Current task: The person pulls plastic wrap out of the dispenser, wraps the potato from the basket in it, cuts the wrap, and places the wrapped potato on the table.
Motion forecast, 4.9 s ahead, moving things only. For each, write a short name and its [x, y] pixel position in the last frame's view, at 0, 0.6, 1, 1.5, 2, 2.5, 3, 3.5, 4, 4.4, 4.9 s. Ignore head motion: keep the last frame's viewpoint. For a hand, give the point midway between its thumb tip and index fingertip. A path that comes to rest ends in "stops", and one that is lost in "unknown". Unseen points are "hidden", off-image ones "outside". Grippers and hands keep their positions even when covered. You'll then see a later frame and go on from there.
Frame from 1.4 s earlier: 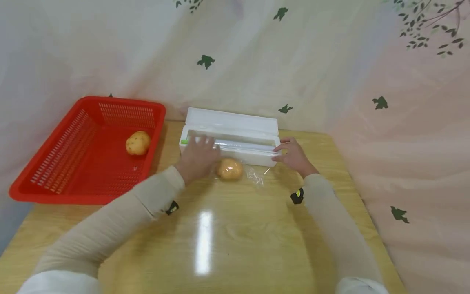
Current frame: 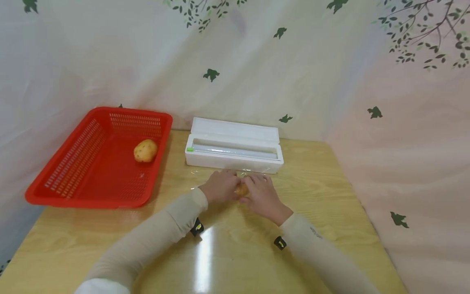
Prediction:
yellow potato: [242, 189] [236, 186] [240, 188] [238, 191] [236, 190] [237, 188] [240, 185] [241, 186] [240, 177] [241, 187] [235, 192]
sheet of clear plastic wrap: [237, 180] [235, 182] [238, 185] [237, 188] [236, 189] [236, 187] [238, 184] [238, 184] [237, 186] [237, 201] [230, 206]
left hand: [243, 193] [242, 187] [240, 190] [237, 191] [234, 191] [235, 188] [239, 184] [240, 186] [243, 181] [245, 186] [241, 190]
right hand: [241, 192] [238, 186] [238, 185] [238, 183] [238, 190] [236, 187] [236, 186] [239, 185] [263, 154] [238, 173] [227, 173]

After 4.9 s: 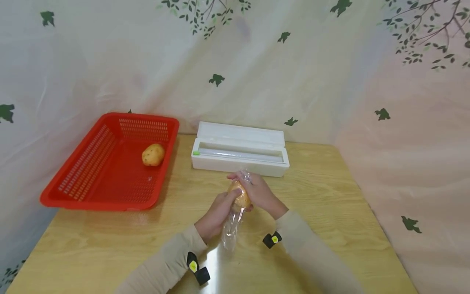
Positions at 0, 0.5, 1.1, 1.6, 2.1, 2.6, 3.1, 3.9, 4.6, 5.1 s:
yellow potato: [240, 194] [233, 200] [234, 205] [239, 207] [236, 207] [238, 200] [236, 213] [242, 223] [242, 217] [242, 216]
sheet of clear plastic wrap: [236, 208] [228, 217] [227, 222] [231, 224] [234, 221] [241, 220] [240, 226] [243, 223] [244, 219] [243, 218]
left hand: [246, 193] [236, 188] [235, 189] [235, 193] [241, 191] [244, 184] [244, 196] [247, 204] [251, 210] [250, 209]
right hand: [233, 176] [231, 188] [238, 203] [237, 199] [235, 199] [225, 205] [224, 221] [235, 201] [237, 192] [243, 187]

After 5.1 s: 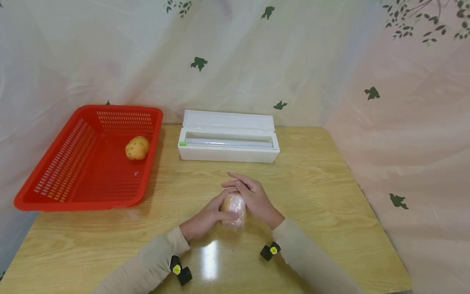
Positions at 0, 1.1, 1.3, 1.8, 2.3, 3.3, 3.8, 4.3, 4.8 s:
yellow potato: [233, 207] [227, 192] [227, 191] [224, 190] [223, 185] [255, 159] [288, 137] [301, 142] [300, 148]
sheet of clear plastic wrap: [234, 209] [227, 192] [227, 191] [224, 189] [224, 185] [257, 159] [290, 136] [302, 141] [300, 147]
left hand: [240, 200] [224, 178] [223, 175] [224, 176] [223, 174] [224, 162] [230, 184] [230, 191] [230, 193]
right hand: [232, 178] [229, 184] [229, 183] [229, 181] [229, 176] [262, 153] [297, 133] [307, 138] [307, 143]

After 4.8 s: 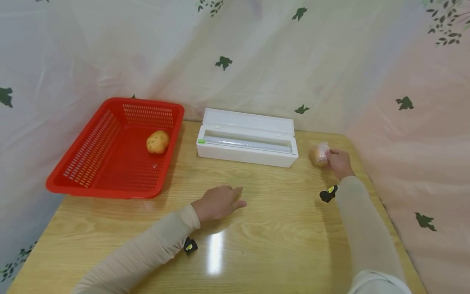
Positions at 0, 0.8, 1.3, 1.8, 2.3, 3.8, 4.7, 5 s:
left hand: [244, 196] [243, 199] [240, 202] [239, 197] [234, 193] [223, 138] [220, 140] [220, 143]
right hand: [328, 150] [292, 152] [290, 147] [289, 153] [290, 157] [272, 142] [271, 144] [261, 145]

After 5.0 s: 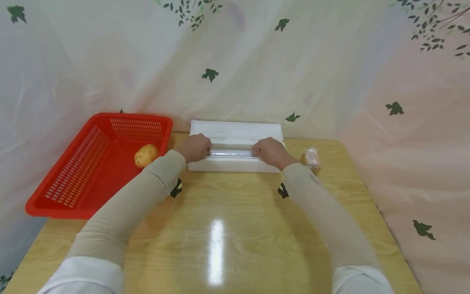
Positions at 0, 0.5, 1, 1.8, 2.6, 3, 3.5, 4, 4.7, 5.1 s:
right hand: [252, 153] [240, 152] [243, 154] [242, 158] [247, 159] [254, 158] [254, 157] [260, 160] [260, 159] [274, 161]

